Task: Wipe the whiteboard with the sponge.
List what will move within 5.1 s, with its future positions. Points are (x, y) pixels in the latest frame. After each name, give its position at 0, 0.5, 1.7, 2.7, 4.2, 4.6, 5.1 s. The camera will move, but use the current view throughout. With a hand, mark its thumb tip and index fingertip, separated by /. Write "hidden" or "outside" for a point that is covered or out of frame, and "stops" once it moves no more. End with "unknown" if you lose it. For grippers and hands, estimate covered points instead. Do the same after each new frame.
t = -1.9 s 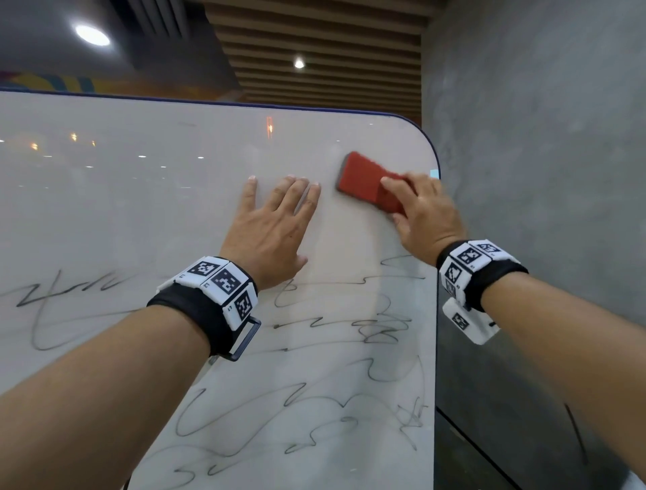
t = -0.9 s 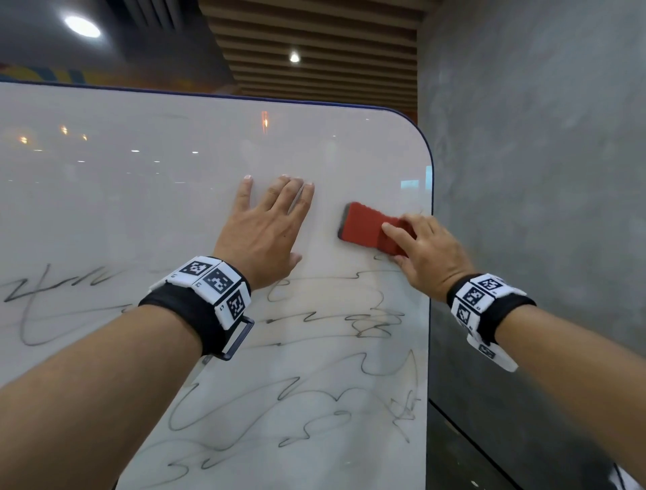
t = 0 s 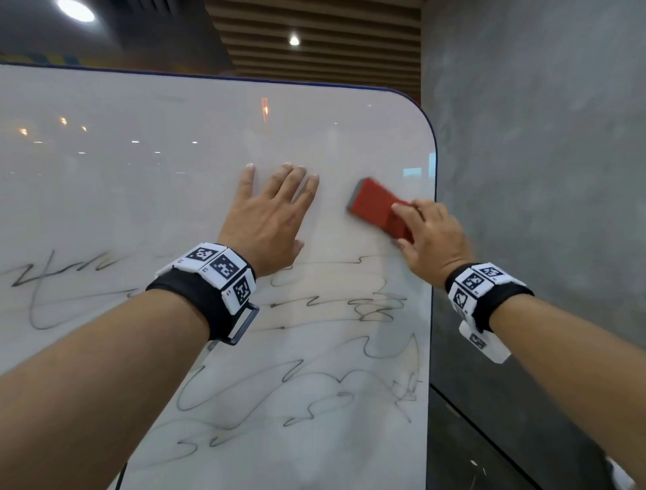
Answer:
red sponge eraser: (384, 210) (370, 233) (280, 266) (236, 267) (141, 291) (120, 289) (98, 247)
left hand: (301, 240)/(309, 173) (291, 247)/(301, 190) (224, 294)/(211, 204) (140, 267)/(156, 227) (84, 305)/(71, 230) (63, 319)/(41, 234) (21, 323)/outside
right hand: (399, 245)/(398, 208) (381, 270)/(383, 234) (308, 282)/(292, 257) (262, 297)/(256, 266) (167, 304)/(129, 279) (149, 304)/(110, 280) (125, 269)/(87, 236)

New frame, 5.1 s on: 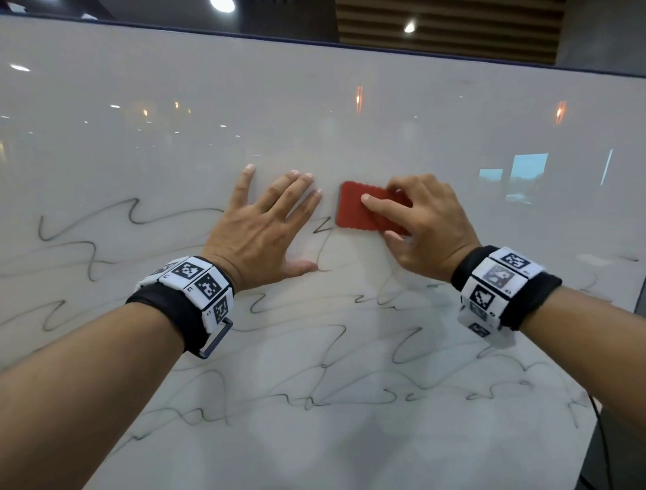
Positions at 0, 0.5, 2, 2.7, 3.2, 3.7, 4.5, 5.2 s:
red sponge eraser: (374, 209) (347, 249) (298, 261) (276, 209) (248, 258) (234, 244) (211, 240) (161, 209)
left hand: (312, 264)/(308, 191) (296, 267)/(298, 195) (244, 272)/(241, 192) (221, 270)/(216, 190) (206, 274)/(198, 191) (190, 284)/(180, 194) (163, 282)/(151, 191) (146, 244)/(158, 192)
right hand: (391, 231)/(370, 198) (365, 265)/(340, 236) (312, 273)/(289, 252) (287, 233)/(271, 199) (263, 272)/(239, 248) (250, 261)/(226, 234) (226, 257)/(204, 229) (234, 203)/(231, 170)

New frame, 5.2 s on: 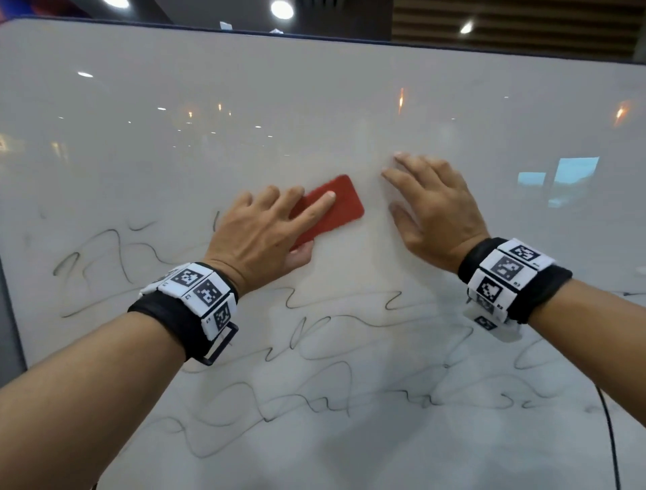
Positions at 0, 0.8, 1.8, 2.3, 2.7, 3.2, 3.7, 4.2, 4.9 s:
red sponge eraser: (323, 208) (293, 214) (289, 241) (259, 260) (250, 267) (210, 213) (167, 193) (189, 232) (153, 203)
left hand: (307, 240)/(322, 192) (278, 241)/(292, 196) (273, 263)/(290, 225) (241, 277)/(264, 243) (230, 280)/(255, 250) (196, 240)/(205, 198) (164, 228)/(159, 185) (167, 252)/(185, 219) (146, 238)/(144, 193)
right hand: (391, 204)/(389, 173) (371, 257)/(375, 196) (346, 260)/(342, 192) (312, 258)/(309, 191) (305, 255)/(302, 189) (286, 254)/(279, 191) (280, 251)/(271, 188) (256, 254)/(244, 189) (234, 265)/(222, 189)

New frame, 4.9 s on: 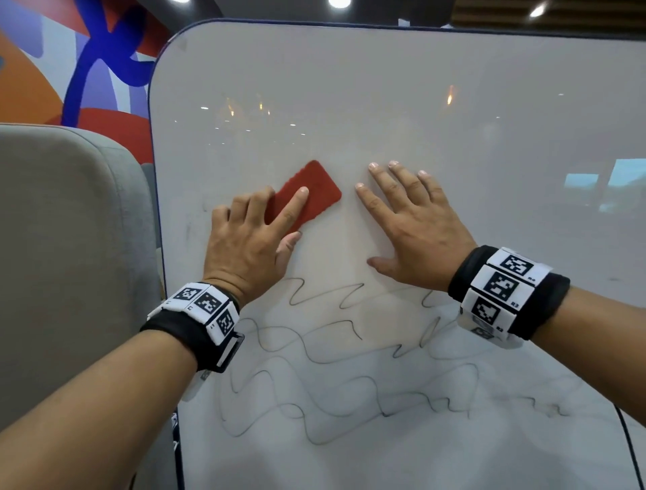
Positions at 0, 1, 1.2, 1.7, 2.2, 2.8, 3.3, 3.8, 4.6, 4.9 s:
red sponge eraser: (303, 198) (280, 198) (275, 245) (269, 255) (260, 222) (237, 272) (231, 257) (225, 257) (227, 299) (242, 276)
left hand: (294, 233)/(297, 189) (245, 279)/(203, 193) (235, 293)/(198, 206) (231, 295)/(198, 209) (224, 298)/(199, 211) (206, 304)/(192, 214) (203, 304)/(189, 215) (198, 304)/(193, 216) (194, 299)/(199, 216) (196, 304)/(202, 218)
right hand: (373, 263)/(368, 185) (311, 218)/(287, 192) (307, 261)/(280, 243) (305, 267)/(273, 254) (289, 244)/(266, 222) (267, 278)/(245, 269) (258, 270)/(237, 261) (255, 272)/(230, 258) (251, 305)/(236, 302) (272, 284)/(250, 277)

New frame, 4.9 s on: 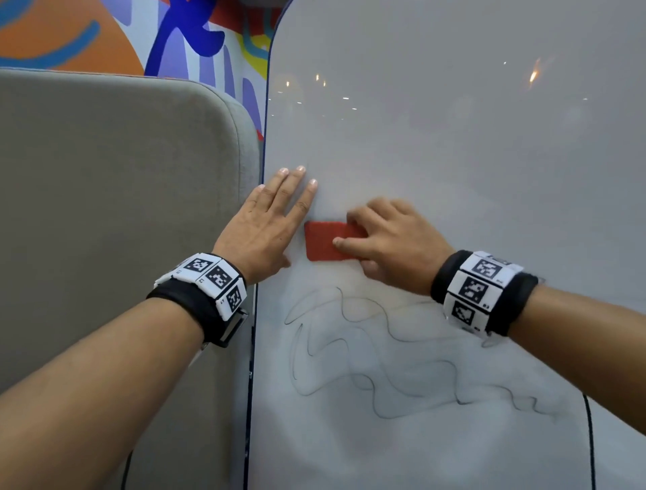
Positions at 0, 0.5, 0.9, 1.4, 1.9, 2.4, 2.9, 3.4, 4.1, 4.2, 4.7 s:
red sponge eraser: (340, 241) (348, 266) (375, 260) (385, 256) (408, 246) (460, 284) (494, 281) (496, 272) (546, 318) (545, 313) (559, 297)
left hand: (287, 265)/(307, 180) (310, 280)/(337, 195) (353, 289)/(365, 227) (371, 283)/(375, 231) (402, 275)/(395, 222) (444, 304)/(451, 255) (479, 302)/(483, 253) (476, 298)/(491, 247) (522, 326)/(552, 286) (522, 323)/(548, 281) (565, 330)/(546, 252)
right hand: (369, 253)/(347, 243) (378, 274)/(354, 270) (400, 260)/(399, 225) (487, 245)/(475, 208) (514, 251)/(498, 217) (549, 258)/(532, 220) (588, 254)/(560, 223) (580, 278)/(567, 227) (620, 292)/(596, 242) (621, 290)/(597, 243) (579, 321)/(574, 277)

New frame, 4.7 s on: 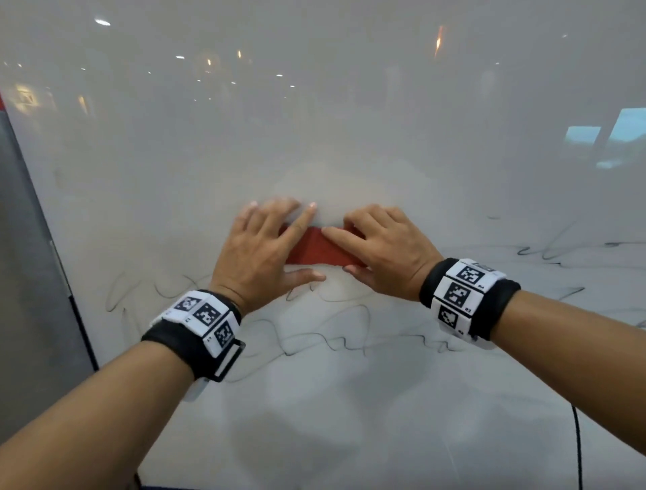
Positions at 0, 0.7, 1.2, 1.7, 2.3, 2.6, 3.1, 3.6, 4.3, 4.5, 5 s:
red sponge eraser: (323, 245) (371, 227) (385, 266) (416, 269) (437, 274) (440, 250) (454, 230) (486, 267) (502, 230) (509, 261) (520, 269)
left hand: (324, 274)/(307, 206) (291, 284)/(303, 198) (306, 285)/(327, 206) (325, 280)/(338, 202) (418, 295)/(434, 235) (423, 274)/(440, 225) (437, 256)/(452, 209) (461, 270)/(496, 246) (478, 253)/(504, 211) (485, 270)/(521, 244) (497, 280)/(531, 252)
right hand: (349, 265)/(332, 225) (397, 255)/(379, 220) (422, 281)/(392, 257) (456, 278)/(426, 254) (458, 297)/(440, 251) (528, 280)/(532, 205) (529, 274)/(532, 204) (530, 272)/(533, 205) (558, 272)/(564, 205) (556, 273)/(561, 207) (575, 276)/(583, 211)

